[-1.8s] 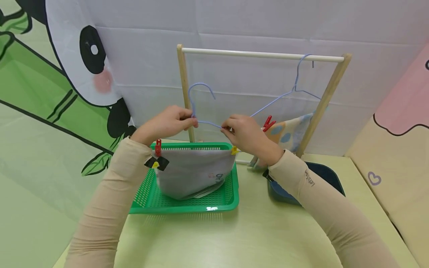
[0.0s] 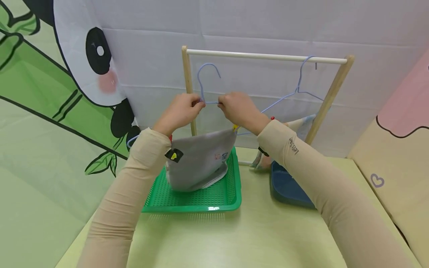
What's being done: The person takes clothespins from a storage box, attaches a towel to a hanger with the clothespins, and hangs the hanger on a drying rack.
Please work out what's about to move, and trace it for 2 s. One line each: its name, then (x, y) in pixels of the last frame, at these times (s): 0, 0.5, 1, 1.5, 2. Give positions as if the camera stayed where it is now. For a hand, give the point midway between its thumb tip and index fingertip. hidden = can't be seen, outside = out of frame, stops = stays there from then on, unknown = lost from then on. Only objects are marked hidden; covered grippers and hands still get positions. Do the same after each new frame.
blue hanger with clipped gray towel: (201, 151) (208, 147) (214, 141) (218, 136) (222, 134)
left hand: (196, 108) (197, 106) (193, 103) (197, 98) (201, 95)
right hand: (215, 108) (224, 99) (230, 92) (234, 85) (238, 83)

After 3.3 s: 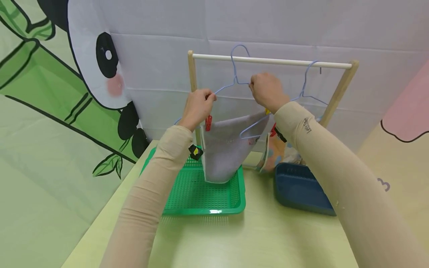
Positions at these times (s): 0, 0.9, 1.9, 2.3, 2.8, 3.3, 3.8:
left hand: (210, 98) (211, 105) (209, 103) (205, 98) (204, 103) (215, 127) (217, 155)
right hand: (245, 87) (245, 94) (245, 98) (245, 97) (246, 102) (260, 125) (273, 153)

